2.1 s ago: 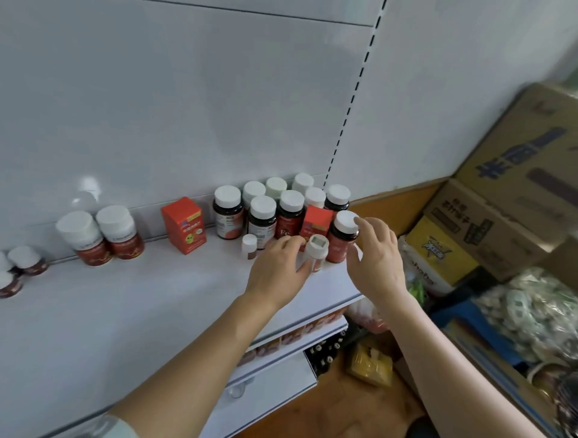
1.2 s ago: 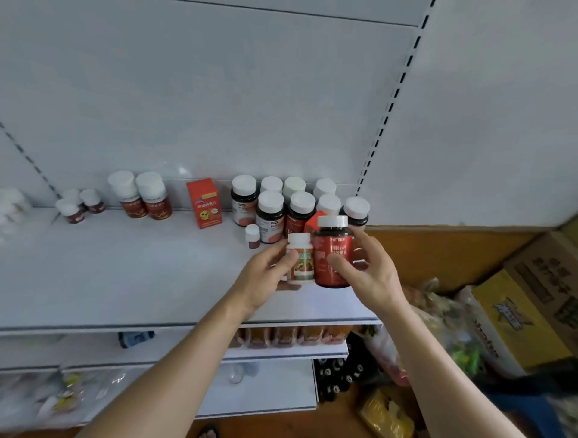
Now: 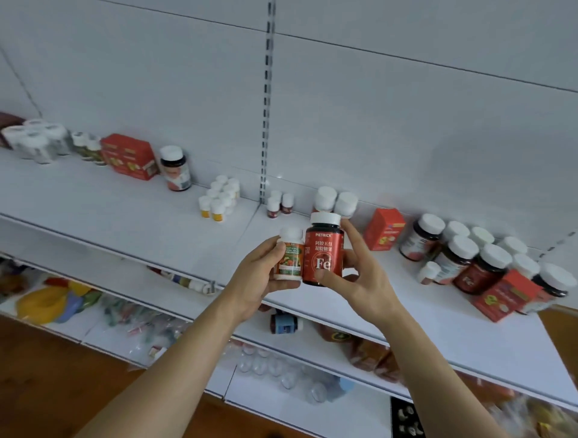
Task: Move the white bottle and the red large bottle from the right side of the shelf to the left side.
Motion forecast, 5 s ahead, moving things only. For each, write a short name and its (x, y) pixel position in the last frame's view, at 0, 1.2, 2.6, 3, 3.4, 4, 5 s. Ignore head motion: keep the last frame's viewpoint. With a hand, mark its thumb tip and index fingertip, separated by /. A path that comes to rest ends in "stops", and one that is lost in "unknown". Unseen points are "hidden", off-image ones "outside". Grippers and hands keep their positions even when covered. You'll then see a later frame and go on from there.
small white bottle with green and orange label: (289, 255) (12, 190) (63, 155) (68, 156) (74, 156) stops
large red Fe bottle with white cap: (323, 250) (39, 177) (44, 166) (52, 165) (59, 163) (32, 142) outside
left hand: (284, 245)/(294, 241) (1, 179)/(20, 178) (56, 160)/(63, 147) (57, 158)/(64, 146) (61, 156)/(69, 146) (23, 126)/(40, 125) outside
right hand: (317, 272)/(342, 219) (31, 186)/(45, 145) (48, 180)/(56, 140) (46, 178)/(69, 143) (54, 178)/(72, 142) (32, 158)/(44, 115) outside

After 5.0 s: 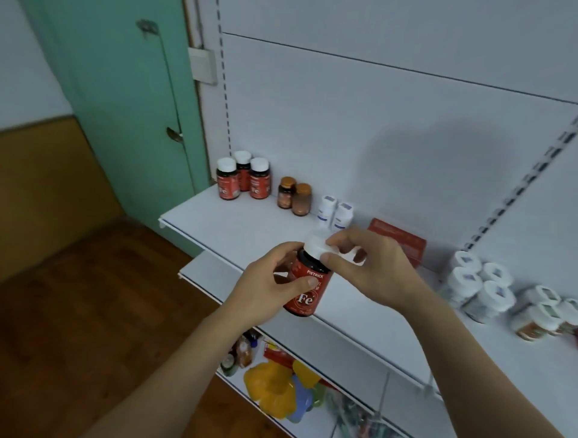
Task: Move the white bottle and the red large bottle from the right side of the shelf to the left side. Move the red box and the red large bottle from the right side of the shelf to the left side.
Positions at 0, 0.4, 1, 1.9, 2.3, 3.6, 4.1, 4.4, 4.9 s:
large red Fe bottle with white cap: (309, 277) (256, 212) (242, 185) stops
left hand: (315, 277)/(308, 243) (237, 219)/(233, 200) (202, 183)/(206, 178) (209, 169)/(215, 158) (270, 198)/(281, 181) unknown
right hand: (322, 256)/(326, 246) (256, 199)/(265, 191) (241, 178)/(250, 172) (242, 181)/(254, 173) (283, 218)/(318, 217) unknown

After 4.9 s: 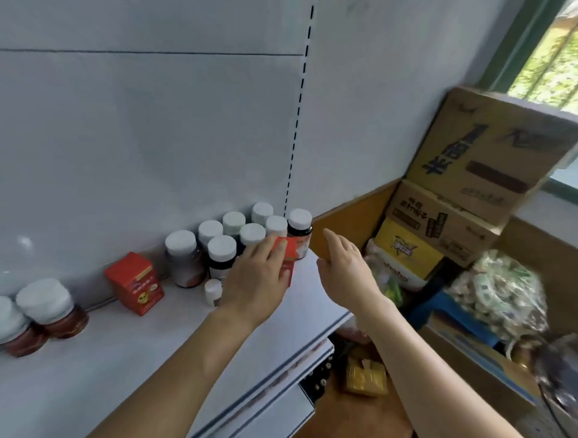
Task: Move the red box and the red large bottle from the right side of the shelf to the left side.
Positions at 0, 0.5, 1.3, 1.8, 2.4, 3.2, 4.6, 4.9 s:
red box with yellow cartoon chick: (286, 256) (286, 257) (285, 273) (194, 373) outside hidden hidden hidden
large dark bottle with pink-red label and white cap: (299, 233) (302, 229) (314, 251) (241, 342) outside hidden outside outside
left hand: (283, 274)/(279, 242) (279, 276)/(285, 253) (282, 250)/(269, 242) (142, 357)/(173, 356) outside unknown
right hand: (324, 259)/(327, 228) (296, 243)/(298, 216) (313, 248)/(309, 230) (245, 316)/(227, 295) outside unknown

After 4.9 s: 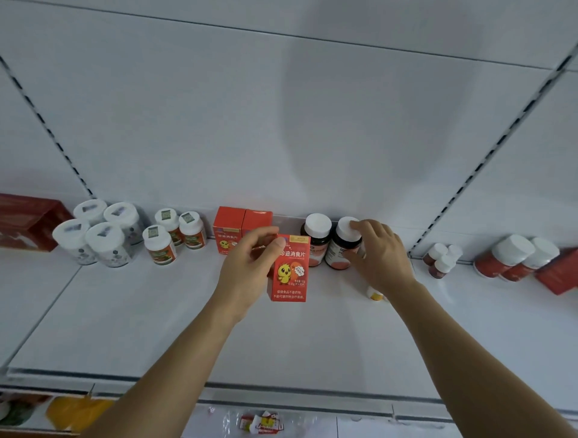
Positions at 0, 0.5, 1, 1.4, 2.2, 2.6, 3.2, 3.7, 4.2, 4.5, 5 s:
red box with yellow cartoon chick: (290, 268) (303, 267) (297, 282) (273, 303) (227, 261) (224, 259) (223, 253) stops
left hand: (281, 238)/(278, 228) (296, 237)/(293, 226) (288, 251)/(288, 238) (264, 273)/(261, 253) (181, 268)/(183, 246) (181, 265)/(184, 244) (181, 262)/(181, 241) (341, 294)/(330, 257) outside outside outside
right hand: (349, 257)/(354, 230) (346, 258)/(353, 228) (335, 247)/(334, 233) (284, 285)/(285, 268) (235, 262)/(237, 247) (232, 259)/(236, 247) (234, 258)/(241, 240) (380, 313)/(396, 286) outside outside outside

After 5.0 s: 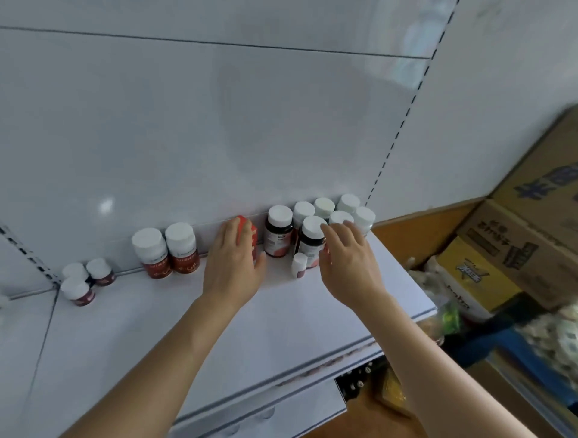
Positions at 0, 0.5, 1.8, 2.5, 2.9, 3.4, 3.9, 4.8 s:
red box with yellow cartoon chick: (247, 231) (244, 240) (169, 353) outside outside outside outside outside
large dark bottle with pink-red label and white cap: (312, 240) (312, 240) (215, 336) outside outside outside outside outside
left hand: (257, 256)/(243, 228) (243, 260)/(245, 228) (126, 337)/(121, 324) outside outside outside outside outside
right hand: (329, 251)/(328, 230) (313, 239)/(319, 228) (210, 273)/(198, 263) outside outside outside outside outside

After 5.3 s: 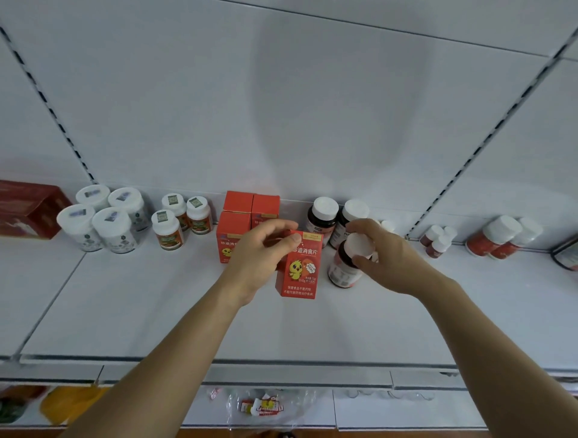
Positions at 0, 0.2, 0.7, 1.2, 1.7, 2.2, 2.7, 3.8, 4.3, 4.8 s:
red box with yellow cartoon chick: (300, 265) (301, 265) (291, 262) (282, 255) (284, 250) (277, 252) (268, 248) (263, 240) (263, 240) hidden
large dark bottle with pink-red label and white cap: (350, 261) (350, 261) (340, 261) (325, 253) (322, 249) (326, 247) (326, 247) (326, 247) (326, 247) hidden
left hand: (297, 233)/(296, 224) (298, 234)/(297, 224) (287, 231)/(287, 221) (276, 222)/(275, 213) (278, 218)/(279, 208) (279, 220)/(277, 199) (232, 247)/(235, 221) (250, 230)/(245, 206) (483, 269)/(467, 239) outside
right hand: (357, 257)/(348, 232) (349, 256)/(346, 231) (352, 256)/(332, 239) (342, 246)/(321, 231) (341, 244)/(317, 228) (285, 224)/(279, 210) (271, 249)/(266, 226) (299, 235)/(302, 220) (508, 289)/(508, 264) outside

